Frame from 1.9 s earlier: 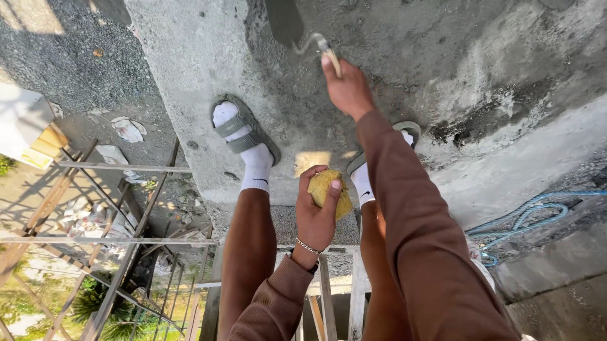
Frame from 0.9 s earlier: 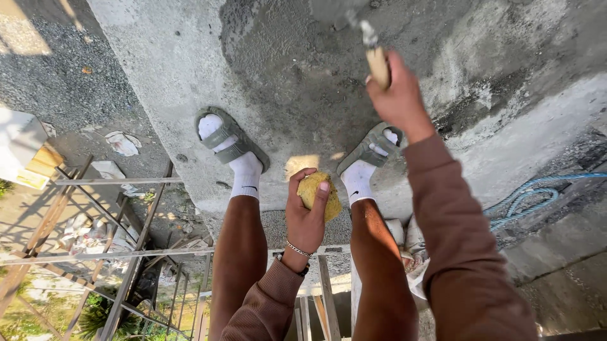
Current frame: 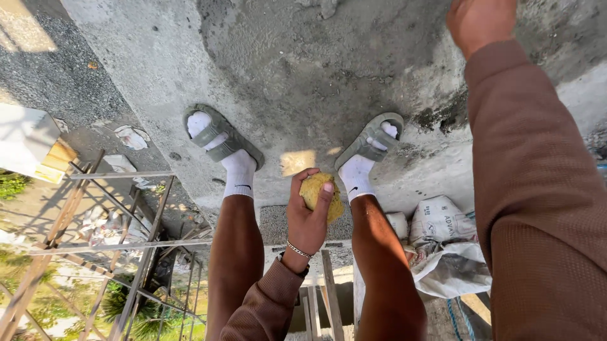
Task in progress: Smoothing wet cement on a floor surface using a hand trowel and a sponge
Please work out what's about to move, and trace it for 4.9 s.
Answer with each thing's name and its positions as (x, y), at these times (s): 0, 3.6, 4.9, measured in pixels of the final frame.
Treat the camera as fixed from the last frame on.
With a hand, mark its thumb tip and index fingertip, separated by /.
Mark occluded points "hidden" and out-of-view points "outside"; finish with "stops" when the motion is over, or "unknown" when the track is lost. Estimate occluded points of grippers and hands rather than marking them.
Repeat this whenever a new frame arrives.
steel trowel with wooden handle: hidden outside (506, 300)
yellow sponge: (320, 195) outside outside
left hand: (329, 187)/(317, 172) outside outside
right hand: outside/(460, 0) outside (478, 312)/(473, 320)

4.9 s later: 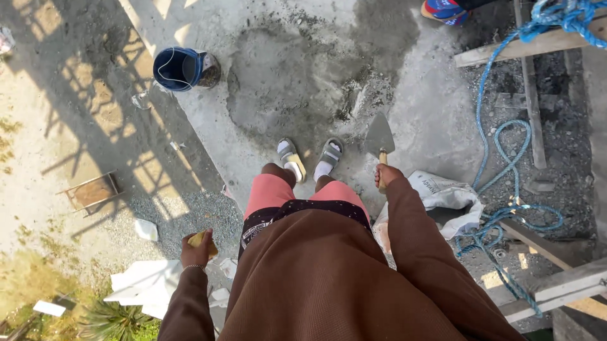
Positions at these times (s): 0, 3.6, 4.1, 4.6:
steel trowel with wooden handle: (381, 147) (337, 103) (335, 83) (225, 119)
yellow sponge: (202, 243) (201, 103) (197, 112) (171, 111)
blue and white water bucket: (185, 69) (216, 81) (199, 89) (179, 92)
left hand: (213, 230)/(197, 236) (203, 96)/(205, 106) (200, 110)/(196, 107) (175, 105)/(168, 103)
right hand: (378, 165)/(379, 171) (327, 123)/(336, 117) (339, 104)/(342, 95) (237, 129)/(238, 129)

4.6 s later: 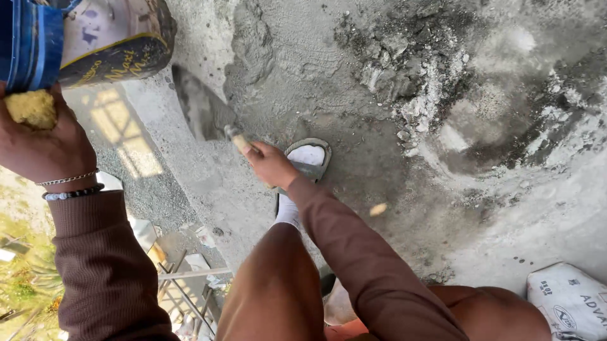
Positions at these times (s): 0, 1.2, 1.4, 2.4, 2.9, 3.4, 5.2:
steel trowel with wooden handle: (218, 121) (341, 117) (334, 121) (423, 199) (421, 141) (443, 137) (438, 145)
yellow sponge: (31, 108) (136, 110) (171, 120) hidden hidden (303, 99) (244, 112)
blue and white water bucket: (62, 40) (168, 57) (199, 68) (246, 88) stops
left hand: (52, 86)/(7, 82) (155, 86)/(133, 86) (191, 89)/(169, 101) unknown
right hand: (246, 151)/(246, 143) (351, 153)/(347, 149) (360, 153)/(355, 152) (395, 227)/(397, 225) (393, 167)/(394, 165) (414, 167)/(413, 168) (408, 175)/(405, 176)

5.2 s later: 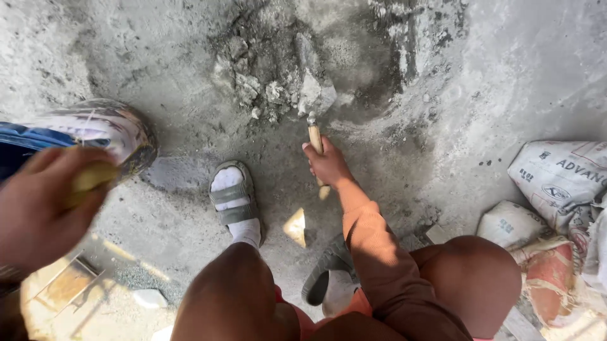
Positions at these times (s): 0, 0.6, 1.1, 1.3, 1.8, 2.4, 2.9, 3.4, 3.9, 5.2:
steel trowel with wooden handle: (313, 110) (321, 127) (296, 88) (299, 101) (307, 123) (303, 24) (334, 61) (300, 98) (284, 126) (337, 50)
yellow sponge: (90, 180) (260, 59) (213, 143) (214, 151) (220, 158) (215, 160) (213, 155) (212, 153) (202, 154) (200, 163)
left hand: (97, 188)/(108, 164) (270, 48)/(270, 64) (209, 125)/(215, 130) (205, 129)/(216, 135) (212, 132)/(220, 138) (207, 138)/(218, 141) (203, 132)/(215, 139) (200, 128)/(212, 134) (187, 132)/(202, 136) (181, 140)/(195, 144)
right hand: (305, 149)/(307, 151) (313, 165)/(316, 165) (321, 133)/(326, 117) (321, 142)/(325, 129) (336, 151)/(339, 136) (339, 51)/(339, 39) (343, 111)/(351, 94) (329, 137)/(331, 122) (279, 161)/(281, 164) (350, 93)/(357, 72)

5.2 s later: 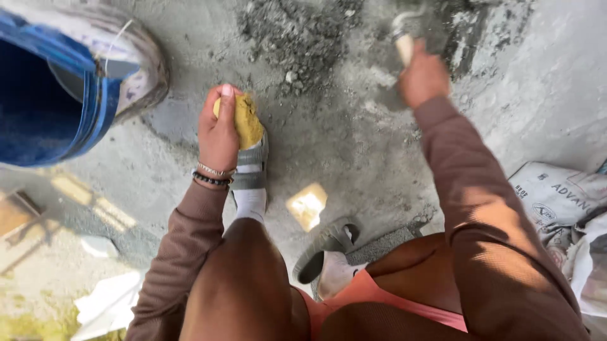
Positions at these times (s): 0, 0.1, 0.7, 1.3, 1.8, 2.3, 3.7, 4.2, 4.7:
steel trowel with wooden handle: (402, 23) (367, 48) (337, 57) (331, 78) (331, 70) (320, 117) (368, 72) (311, 70) (351, 140)
yellow sponge: (242, 119) (244, 113) (219, 112) (172, 98) (134, 86) (247, 38) (227, 124) (228, 125) (216, 126)
left hand: (226, 87)/(240, 95) (228, 83)/(241, 93) (213, 92)/(215, 94) (75, 111)/(56, 83) (156, 104)/(135, 65) (265, 21)/(250, 14) (218, 100)/(222, 99) (216, 103)/(220, 102) (205, 106)/(211, 105)
right hand: (401, 76)/(415, 54) (380, 95)/(389, 78) (338, 110)/(341, 100) (347, 138)/(350, 126) (343, 133)/(342, 129) (302, 163)/(304, 158) (371, 126)/(374, 109) (338, 119)/(339, 103) (364, 171)/(373, 170)

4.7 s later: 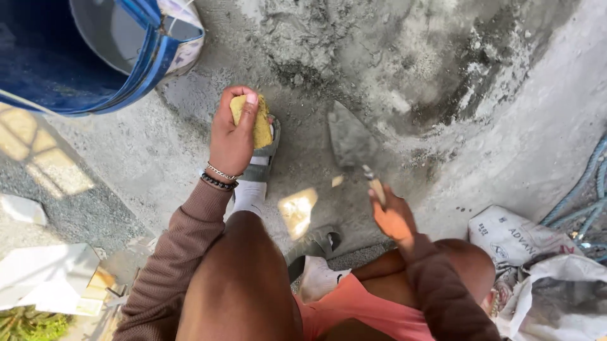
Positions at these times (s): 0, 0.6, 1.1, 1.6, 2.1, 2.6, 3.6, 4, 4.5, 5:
steel trowel with wooden handle: (360, 159) (316, 116) (349, 81) (345, 101) (362, 50) (402, 13) (433, 6) (324, 33) (366, 32) (321, 75)
yellow sponge: (252, 119) (247, 127) (257, 127) (274, 125) (252, 113) (248, 110) (263, 123) (255, 108) (251, 129) (277, 143)
left hand: (249, 97)/(252, 98) (244, 103)/(248, 104) (255, 107)/(258, 108) (275, 99)/(277, 100) (251, 96)/(255, 97) (250, 98)/(252, 96) (270, 107)/(269, 103) (256, 93)/(258, 92) (252, 109)/(256, 108) (281, 124)/(285, 122)
right hand: (368, 191)/(374, 192) (351, 133)/(344, 146) (373, 108)/(357, 125) (364, 131)/(354, 139) (340, 96)/(341, 99) (397, 78)/(406, 63) (421, 67)/(430, 42) (350, 84)/(351, 77) (385, 84)/(391, 74) (342, 101)/(334, 112)

